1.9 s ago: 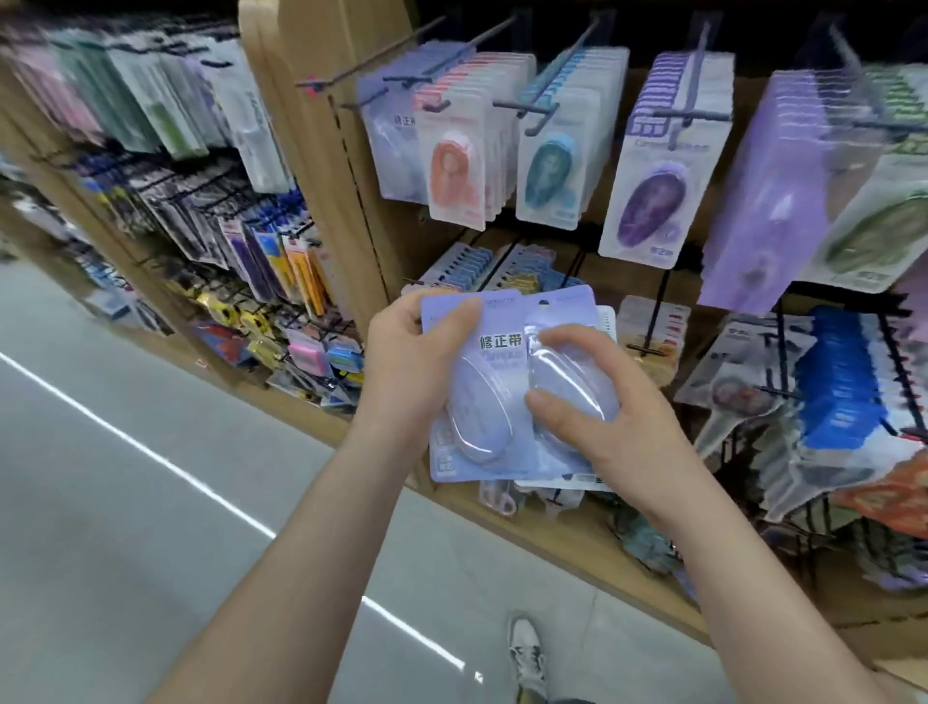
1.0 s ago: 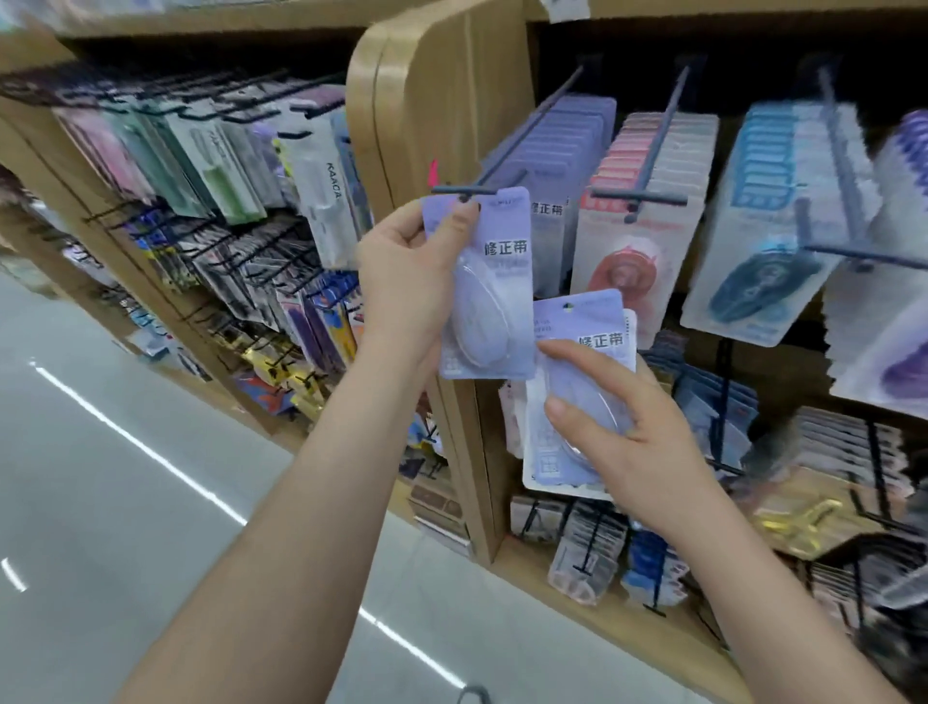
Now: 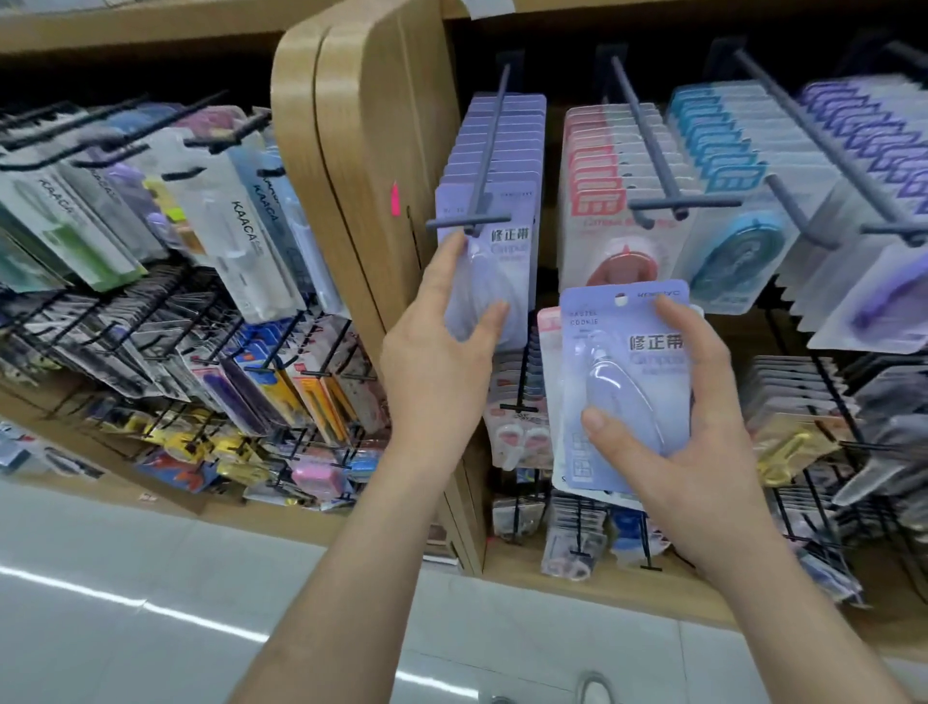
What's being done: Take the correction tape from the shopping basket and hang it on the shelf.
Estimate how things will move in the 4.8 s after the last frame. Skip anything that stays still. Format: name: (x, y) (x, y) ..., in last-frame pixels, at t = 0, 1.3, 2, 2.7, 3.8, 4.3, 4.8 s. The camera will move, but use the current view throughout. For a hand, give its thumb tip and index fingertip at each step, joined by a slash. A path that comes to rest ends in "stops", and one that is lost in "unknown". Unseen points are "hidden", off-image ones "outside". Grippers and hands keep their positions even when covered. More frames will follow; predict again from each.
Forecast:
lavender correction tape pack: (486, 276) (490, 233) (490, 233) hidden hidden hidden hidden
lavender correction tape pack: (626, 389) (508, 363) (465, 324) (475, 307) (488, 270) stops
lavender correction tape pack: hidden (561, 358) (578, 365) (584, 364) (487, 369) (548, 420) (514, 419)
pink correction tape on white card: (550, 363) (559, 505) (600, 468) (596, 469) (602, 428) (620, 432) (587, 415)
left hand: (503, 297)/(457, 223) (466, 322)/(479, 302) (446, 298)/(436, 254) (460, 250)/(426, 209) (520, 375)/(503, 335) (464, 418)/(512, 385) (484, 339)/(491, 337)
right hand: (588, 420)/(651, 311) (537, 445)/(548, 347) (598, 408)/(581, 380) (602, 409)/(583, 386) (601, 402)/(593, 384) (553, 442)/(581, 365) (541, 459)/(545, 380)

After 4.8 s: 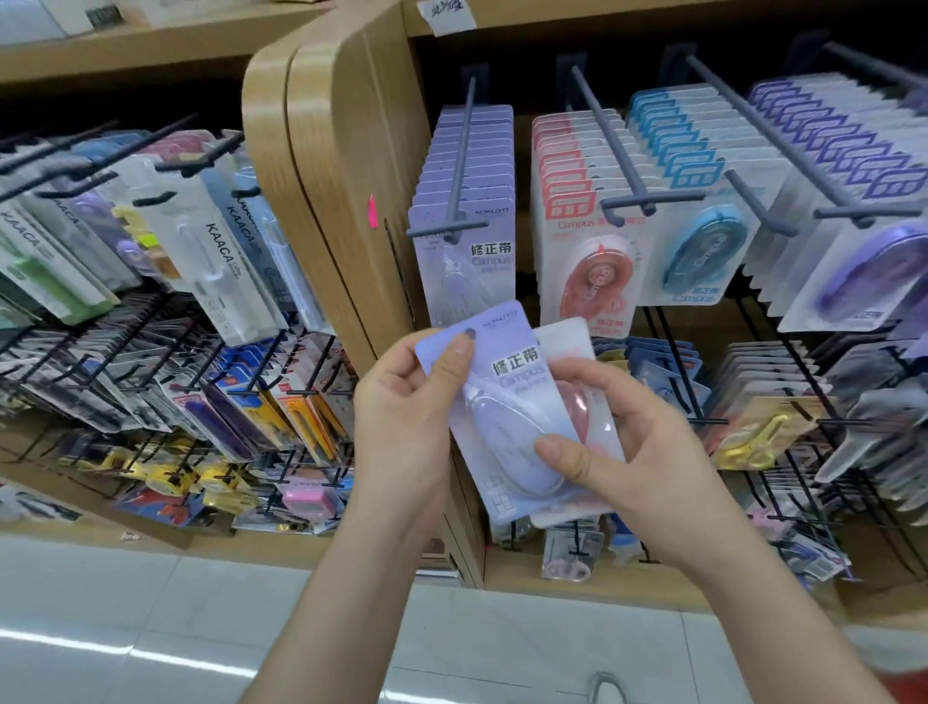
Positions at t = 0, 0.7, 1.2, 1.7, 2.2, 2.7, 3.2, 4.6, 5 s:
lavender correction tape pack: (505, 414) (470, 323) (478, 307) (468, 274) (465, 284) stops
pink correction tape on white card: (574, 409) (535, 448) (534, 426) (584, 400) (558, 406) (579, 391) (619, 315) (596, 264) (608, 266)
left hand: (469, 342)/(476, 340) (433, 242)/(456, 238) (518, 335)/(431, 256) (490, 300)/(417, 223) (521, 322)/(481, 274) (572, 334)/(567, 319) (635, 229)/(628, 222) (575, 304)/(587, 231) (588, 352)/(590, 321)
right hand: (533, 456)/(532, 379) (515, 382)/(501, 388) (517, 365)/(505, 372) (581, 376)/(613, 300) (569, 406)/(563, 357) (601, 397)/(592, 359) (639, 358)/(605, 360) (651, 347)/(637, 346) (754, 403)/(740, 401)

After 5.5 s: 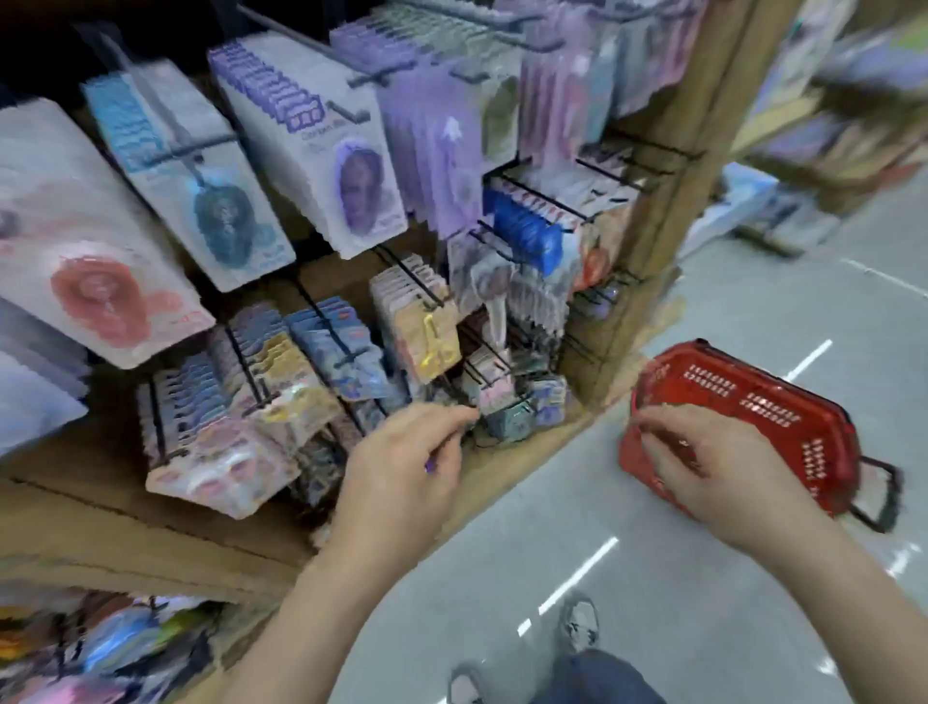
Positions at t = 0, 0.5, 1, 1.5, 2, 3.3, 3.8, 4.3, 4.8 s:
teal correction tape box: hidden (730, 476) (730, 476) (730, 476) (730, 476) (739, 466) (744, 409) (843, 318) outside
purple correction tape on white card: hidden hidden hidden hidden hidden (742, 480) (765, 438) (853, 347) (908, 196)
long pink-violet correction tape pack: hidden hidden hidden hidden hidden (764, 492) (786, 460) (896, 371) outside
left hand: (450, 435)/(470, 416) (762, 442)/(745, 434) (738, 407)/(742, 402) (702, 425)/(708, 417) (673, 433)/(686, 429) (726, 481)/(717, 473) (728, 419)/(739, 405) (810, 344)/(830, 325) outside/(919, 228)
right hand: (644, 448)/(626, 426) outside (900, 470)/(891, 459) (756, 475)/(760, 470) (738, 492)/(740, 491) (754, 486)/(758, 488) (778, 446)/(781, 447) (876, 352)/(880, 354) (921, 245)/(915, 249)

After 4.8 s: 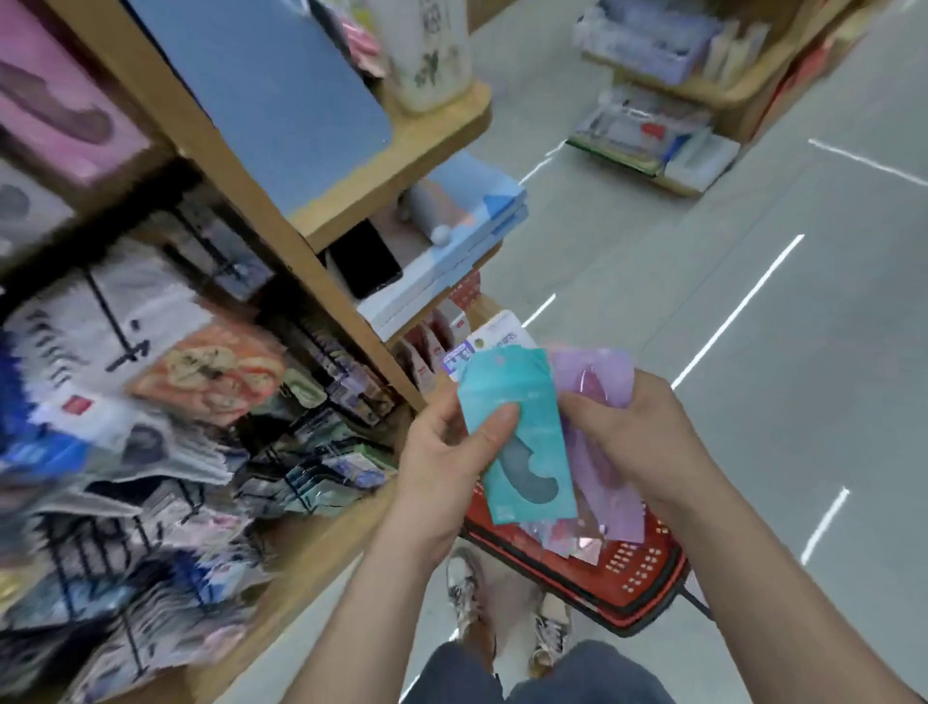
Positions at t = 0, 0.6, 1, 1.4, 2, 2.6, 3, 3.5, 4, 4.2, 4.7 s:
teal correction tape box: (518, 435) outside outside outside outside (20, 116) (64, 103) (2, 63) stops
purple correction tape on white card: (486, 338) (84, 502) outside outside (136, 257) (169, 193) (182, 201) (122, 237) outside outside outside
long pink-violet correction tape pack: (600, 440) (358, 439) (184, 473) (166, 457) (290, 243) (332, 181) (338, 185) (292, 224) (227, 240) (201, 278) (181, 303)
pink correction tape on white card: hidden (245, 466) hidden hidden hidden hidden hidden (193, 349) (61, 267) (28, 288) outside
left hand: (521, 409)/(518, 384) outside outside outside outside outside (84, 193)/(103, 194) (46, 215)/(82, 209) outside outside/(65, 340) outside
right hand: (547, 394)/(552, 391) (283, 344)/(280, 331) outside outside (131, 282)/(110, 139) (193, 221)/(147, 58) (216, 232)/(171, 78) (152, 250)/(168, 57) (53, 210)/(115, 34) (12, 270)/(83, 106) outside/(36, 131)

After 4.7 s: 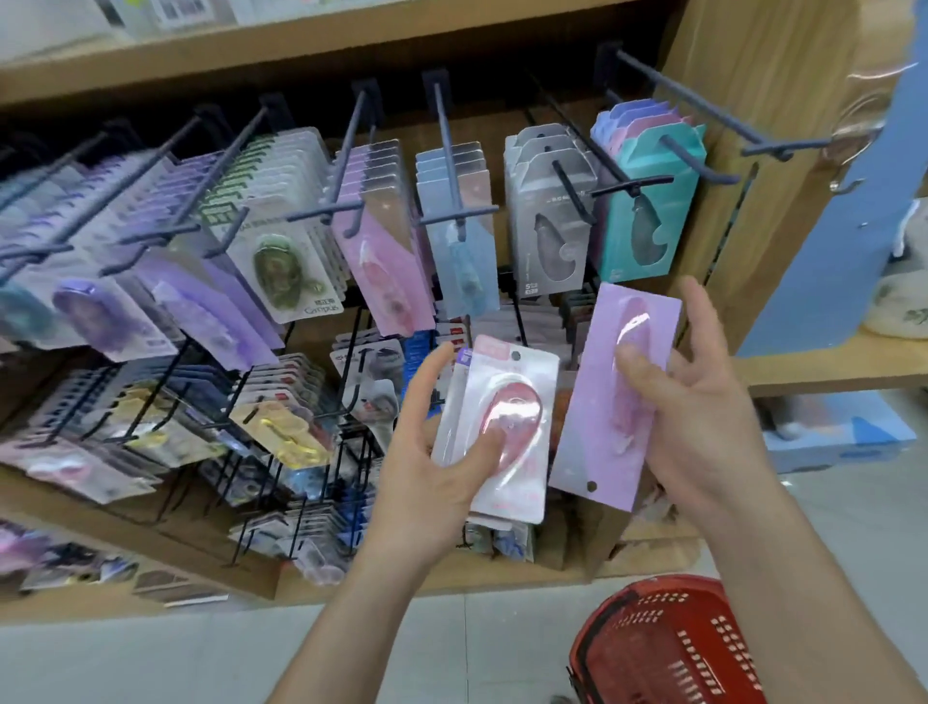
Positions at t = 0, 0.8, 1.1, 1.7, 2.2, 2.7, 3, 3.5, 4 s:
purple correction tape on white card: (455, 392) (296, 383) (277, 377) (196, 374) (269, 344) (368, 484) (361, 490) (181, 566) outside
long pink-violet correction tape pack: (616, 395) (421, 380) (400, 329) (391, 276) stops
pink correction tape on white card: (503, 431) (360, 434) (338, 424) (271, 405) (336, 397) (329, 439) (279, 454) (72, 536) outside
left hand: (511, 421)/(472, 349) (353, 411)/(367, 395) (340, 410)/(351, 389) (265, 394)/(270, 365) (318, 386)/(328, 345) (300, 367)/(318, 368) (208, 408)/(220, 413) outside/(25, 490) outside
right hand: (619, 342)/(679, 275) (431, 457)/(421, 395) (387, 401)/(389, 350) (372, 319)/(383, 298) (329, 428)/(326, 345) (318, 484)/(313, 409) (314, 457)/(301, 445) (133, 558)/(99, 554) outside

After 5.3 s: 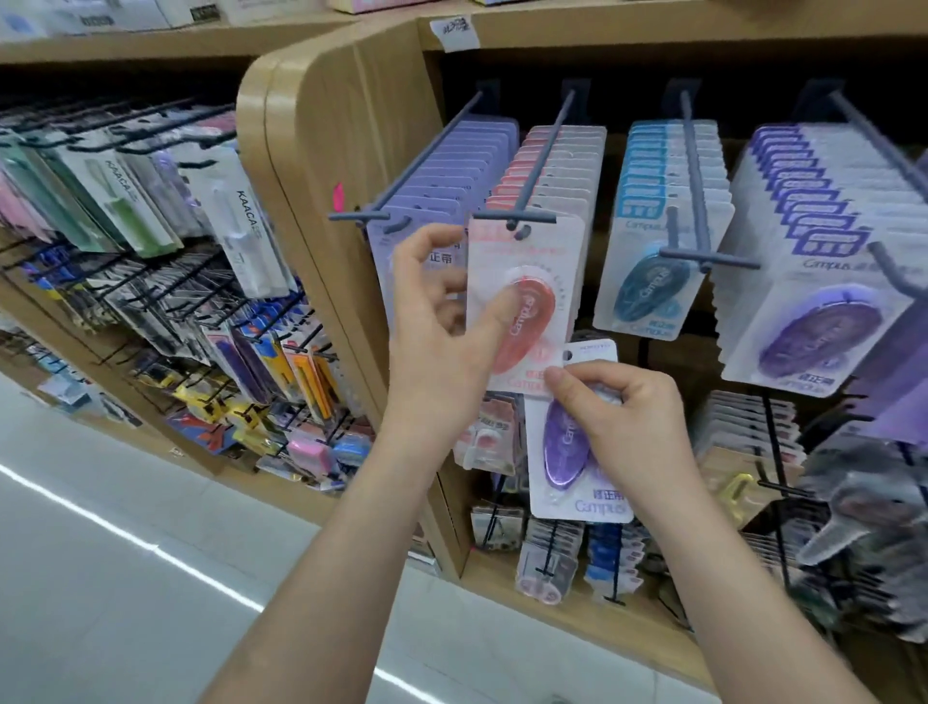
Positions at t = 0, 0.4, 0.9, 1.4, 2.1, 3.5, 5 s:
purple correction tape on white card: (576, 435) (573, 403) (582, 431) (829, 415) (889, 378) (847, 342) hidden
pink correction tape on white card: (519, 308) (522, 278) (532, 274) (532, 274) (532, 274) (532, 274) hidden
left hand: (514, 281)/(477, 239) (519, 305)/(509, 243) (595, 360)/(600, 354) (851, 357)/(871, 354) (907, 281)/outside (805, 512)/(834, 517) outside
right hand: (547, 369)/(544, 373) (569, 391)/(574, 343) (584, 452)/(594, 384) (853, 448)/(794, 402) (894, 422)/(812, 408) outside outside

